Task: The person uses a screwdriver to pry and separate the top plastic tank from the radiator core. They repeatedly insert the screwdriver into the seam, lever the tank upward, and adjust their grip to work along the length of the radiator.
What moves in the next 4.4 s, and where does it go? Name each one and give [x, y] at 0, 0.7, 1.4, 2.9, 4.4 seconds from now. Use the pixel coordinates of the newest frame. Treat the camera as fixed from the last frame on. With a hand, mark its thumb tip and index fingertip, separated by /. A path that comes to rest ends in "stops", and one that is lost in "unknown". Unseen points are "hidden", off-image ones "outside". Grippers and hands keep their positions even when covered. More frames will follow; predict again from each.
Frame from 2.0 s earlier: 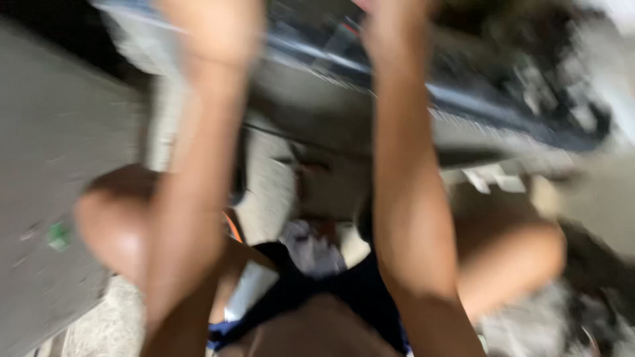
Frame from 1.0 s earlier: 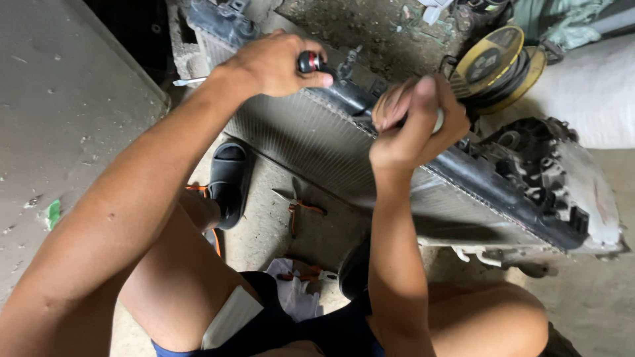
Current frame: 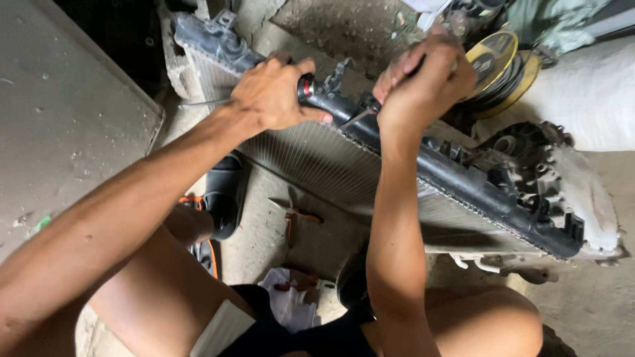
car radiator with black plastic tank: [357, 169] [347, 168] [394, 176] [355, 170] [356, 187]
screwdriver with black and red handle: [250, 96] [250, 95] [247, 100] [258, 103] [221, 110]
screwdriver with black and red handle: [377, 106] [374, 135] [359, 144] [392, 86] [427, 258]
left hand: [328, 124]/[308, 70] [327, 125]/[311, 71] [323, 129]/[306, 76] [330, 122]/[312, 70] [310, 145]/[292, 99]
right hand: [440, 38]/[412, 71] [401, 121]/[375, 126] [340, 136]/[335, 145] outside/[425, 8] [395, 209]/[401, 197]

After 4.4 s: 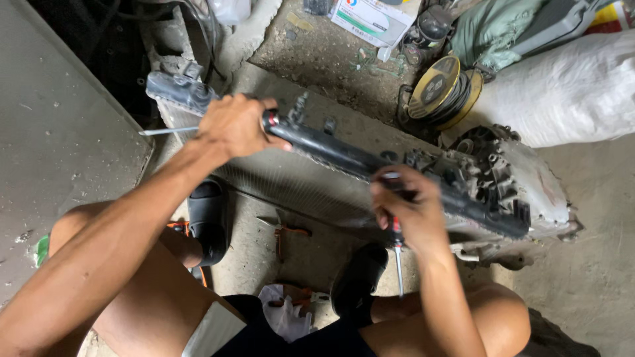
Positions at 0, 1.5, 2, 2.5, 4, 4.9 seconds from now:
car radiator with black plastic tank: [332, 183] [315, 160] [309, 158] [315, 162] [319, 158] [325, 165]
screwdriver with black and red handle: [210, 126] [220, 108] [224, 111] [228, 114] stops
screwdriver with black and red handle: [396, 230] [322, 112] [307, 118] [333, 96] [342, 86] [334, 105]
left hand: [289, 149]/[271, 115] [286, 125]/[278, 87] [283, 125]/[278, 88] [292, 120]/[284, 78] [294, 127]/[285, 88] [293, 128]/[284, 87]
right hand: [364, 192]/[369, 182] [356, 83]/[337, 114] [326, 99]/[309, 119] [373, 27]/[357, 54] [384, 7]/[372, 33] [373, 36]/[355, 66]

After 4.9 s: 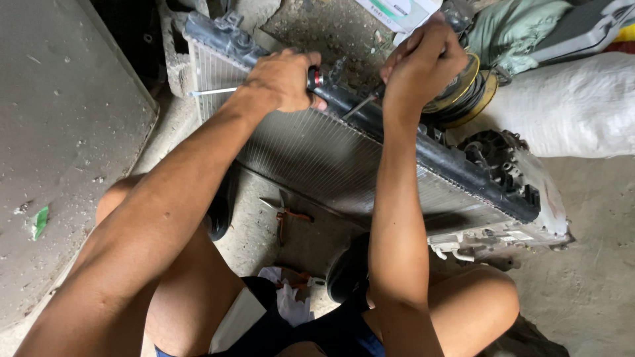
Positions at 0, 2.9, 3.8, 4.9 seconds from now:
screwdriver with black and red handle: [258, 86] [253, 93] [221, 73] [232, 54]
screwdriver with black and red handle: [380, 92] [383, 70] hidden [300, 256]
left hand: [324, 110]/[319, 64] [323, 112]/[320, 72] [307, 95]/[301, 52] [330, 59]/[309, 29]
right hand: [441, 22]/[412, 53] outside/[405, 18] [277, 226]/[279, 228] [310, 207]/[308, 210]

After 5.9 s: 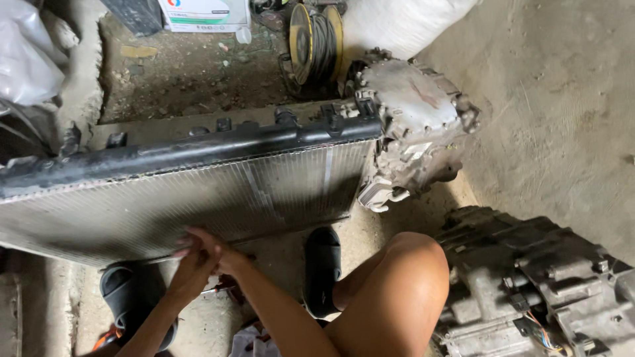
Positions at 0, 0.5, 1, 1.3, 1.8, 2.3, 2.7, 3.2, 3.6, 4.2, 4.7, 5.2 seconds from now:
car radiator with black plastic tank: [189, 193] [189, 193] [189, 193] [182, 188] [187, 196] [173, 215] [153, 218] [163, 219] [164, 218] [173, 212] [190, 216] [193, 213]
left hand: [232, 238]/[221, 247] [199, 240]/[188, 223] outside [63, 197]/[22, 155] [85, 213]/[33, 187] [58, 251]/[2, 217] [52, 248]/[23, 202] [59, 250]/[27, 206] [53, 246]/[25, 198] [195, 252]/[216, 206] [131, 249]/[123, 209] [93, 243]/[90, 222]
right hand: [164, 213]/[145, 238] [99, 213]/[83, 249] [166, 127]/[178, 133] [218, 168]/[235, 113] [229, 185]/[233, 133] [218, 206]/[220, 152] [248, 190]/[246, 147] [252, 191]/[251, 147] [250, 190]/[247, 149] [253, 184]/[250, 146] [253, 185]/[249, 146] [254, 188]/[256, 148]

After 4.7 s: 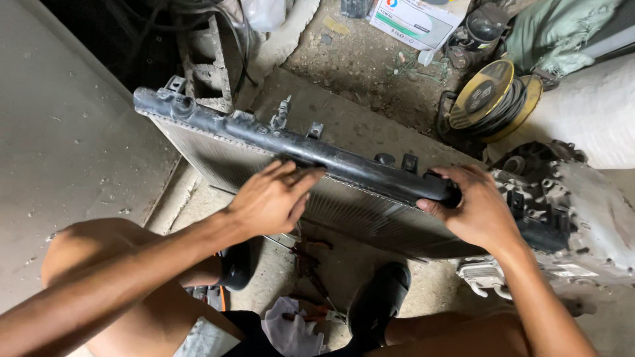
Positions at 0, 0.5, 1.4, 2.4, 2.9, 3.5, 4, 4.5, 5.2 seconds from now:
screwdriver with black and red handle: [293, 250] [293, 250] [293, 250] [303, 244] [399, 199] [404, 206] [405, 207] [368, 196] [401, 206]
left hand: [300, 197]/[319, 165] [279, 175]/[286, 158] [280, 179]/[298, 152] [291, 146]/[285, 94] [294, 146]/[287, 90] [294, 147]/[289, 91] [296, 154]/[290, 92] stops
right hand: [421, 207]/[436, 171] [418, 210]/[437, 175] [417, 204]/[436, 165] [297, 251]/[301, 240] [409, 228]/[403, 195] [423, 225]/[416, 198] [419, 226]/[411, 200] [382, 217]/[380, 196] [422, 228]/[417, 208]

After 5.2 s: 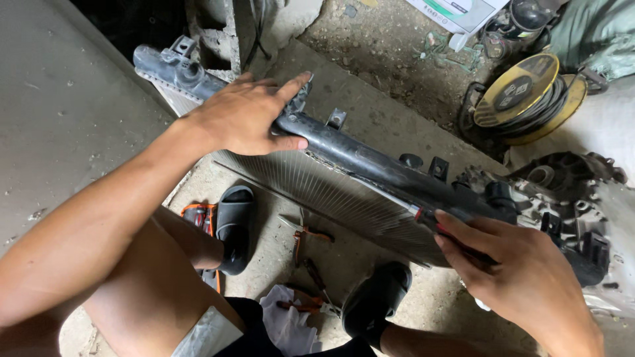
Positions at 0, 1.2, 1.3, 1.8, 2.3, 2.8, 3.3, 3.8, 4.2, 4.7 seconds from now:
screwdriver with black and red handle: [419, 213] [380, 201] [396, 203] [402, 206] [410, 206] [457, 213] [451, 169] stops
left hand: [306, 148]/[304, 70] [304, 146]/[303, 70] [303, 146]/[301, 71] [300, 152]/[302, 82] [313, 160]/[335, 134] [318, 172]/[329, 166] [303, 161]/[336, 166] [313, 167]/[312, 160] [281, 155]/[318, 155] [280, 153]/[290, 147]
right hand: [444, 248]/[440, 224] [406, 237]/[402, 216] [428, 242]/[419, 231] [436, 243]/[429, 239] [440, 241]/[426, 236] [472, 235]/[469, 208] [458, 201]/[468, 177] stops

